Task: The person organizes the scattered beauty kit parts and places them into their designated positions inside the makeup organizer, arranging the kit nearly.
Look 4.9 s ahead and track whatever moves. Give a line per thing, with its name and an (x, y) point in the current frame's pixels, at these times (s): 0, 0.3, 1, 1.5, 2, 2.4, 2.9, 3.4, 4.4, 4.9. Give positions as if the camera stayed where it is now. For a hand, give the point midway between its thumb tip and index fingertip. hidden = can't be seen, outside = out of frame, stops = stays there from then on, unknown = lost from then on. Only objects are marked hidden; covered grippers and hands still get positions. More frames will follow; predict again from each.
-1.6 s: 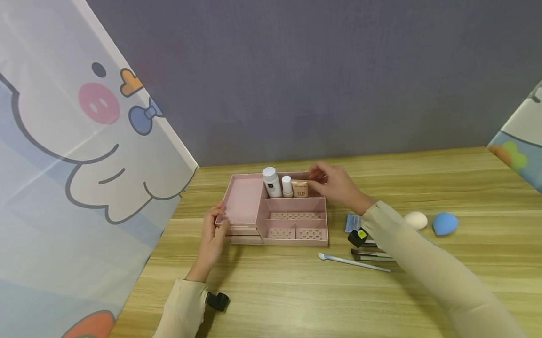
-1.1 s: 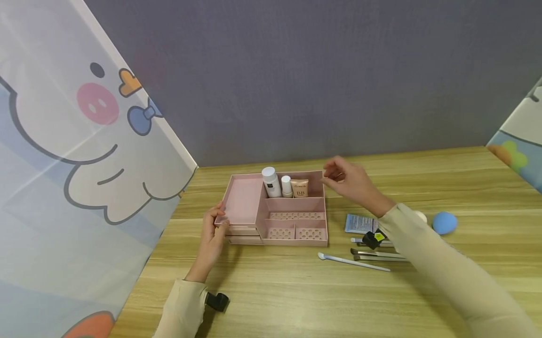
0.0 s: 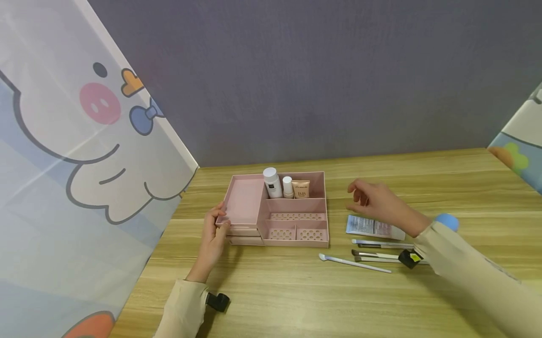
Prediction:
white and light blue cosmetic tube: (375, 228) (375, 228) (375, 228) (364, 226) (363, 219) (373, 223) (373, 220) (364, 214) (345, 199) (340, 194)
right hand: (352, 203) (355, 214) (357, 231) (357, 233) (357, 225) (360, 212) (360, 207) (358, 201) (353, 183) (349, 178)

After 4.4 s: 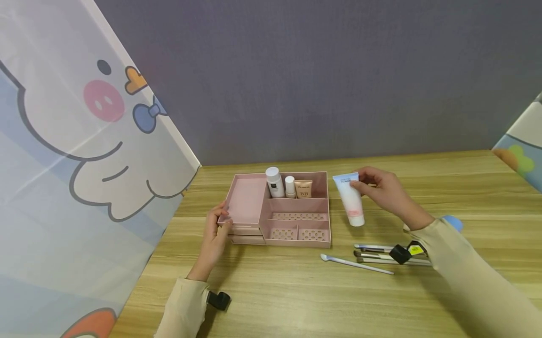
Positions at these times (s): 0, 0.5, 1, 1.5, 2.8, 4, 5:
white and light blue cosmetic tube: (351, 199) (346, 194) (338, 187) (332, 181) (322, 173) (319, 185) (318, 189)
right hand: (356, 183) (352, 178) (345, 169) (341, 164) (333, 157) (327, 175) (323, 187)

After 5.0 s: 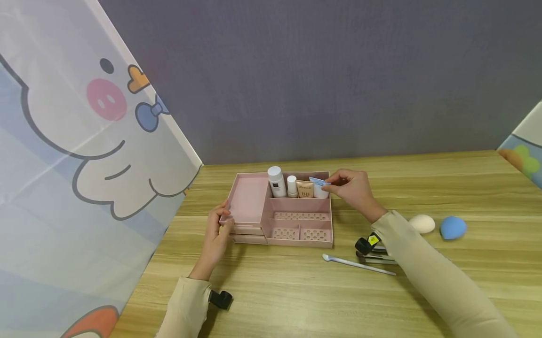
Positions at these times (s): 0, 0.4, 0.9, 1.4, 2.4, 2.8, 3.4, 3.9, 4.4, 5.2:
cream makeup sponge: (423, 223) (423, 223) (423, 223) (423, 223) (423, 223) (423, 223) (422, 223) (420, 222) (418, 221) (389, 218)
right hand: (325, 187) (325, 186) (333, 186) (351, 190) (394, 210) (413, 218) (428, 228) (425, 228) (423, 225) (393, 224)

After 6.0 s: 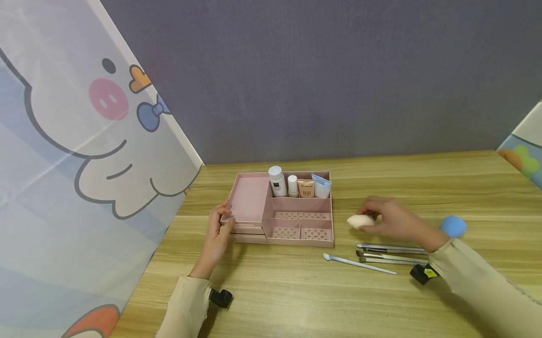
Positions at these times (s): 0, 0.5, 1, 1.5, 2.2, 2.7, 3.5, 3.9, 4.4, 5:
cream makeup sponge: (361, 222) (347, 220) (334, 219) (314, 222) (296, 229) (287, 229) stops
right hand: (363, 227) (348, 225) (334, 224) (313, 227) (294, 235) (285, 234) (284, 238) (284, 237) (296, 234) (323, 231)

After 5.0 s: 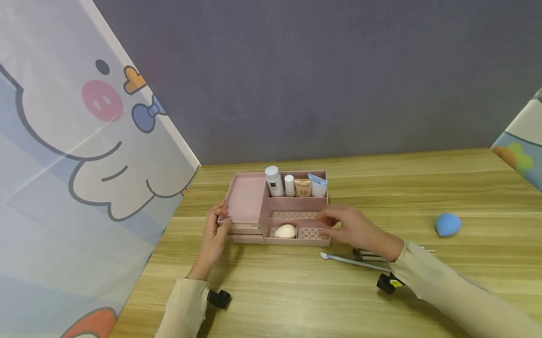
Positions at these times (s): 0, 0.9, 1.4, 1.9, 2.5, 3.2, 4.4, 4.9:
blue makeup sponge: (448, 224) (448, 224) (448, 224) (448, 224) (448, 224) (448, 224) (448, 223) (433, 218)
right hand: (319, 231) (352, 227) (373, 227) (396, 226) (423, 225) (444, 229) (455, 226) (441, 223)

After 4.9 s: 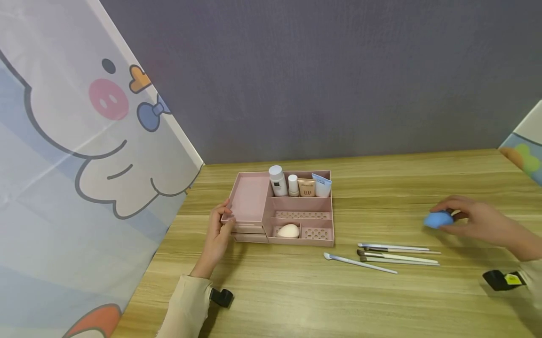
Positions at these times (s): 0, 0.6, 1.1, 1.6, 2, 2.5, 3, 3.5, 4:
blue makeup sponge: (439, 220) (414, 219) (392, 220) (376, 224) (367, 228) (359, 232) (349, 233) (342, 232) (332, 228)
right hand: (446, 225) (421, 225) (397, 226) (379, 231) (370, 236) (361, 239) (351, 241) (342, 239) (330, 236)

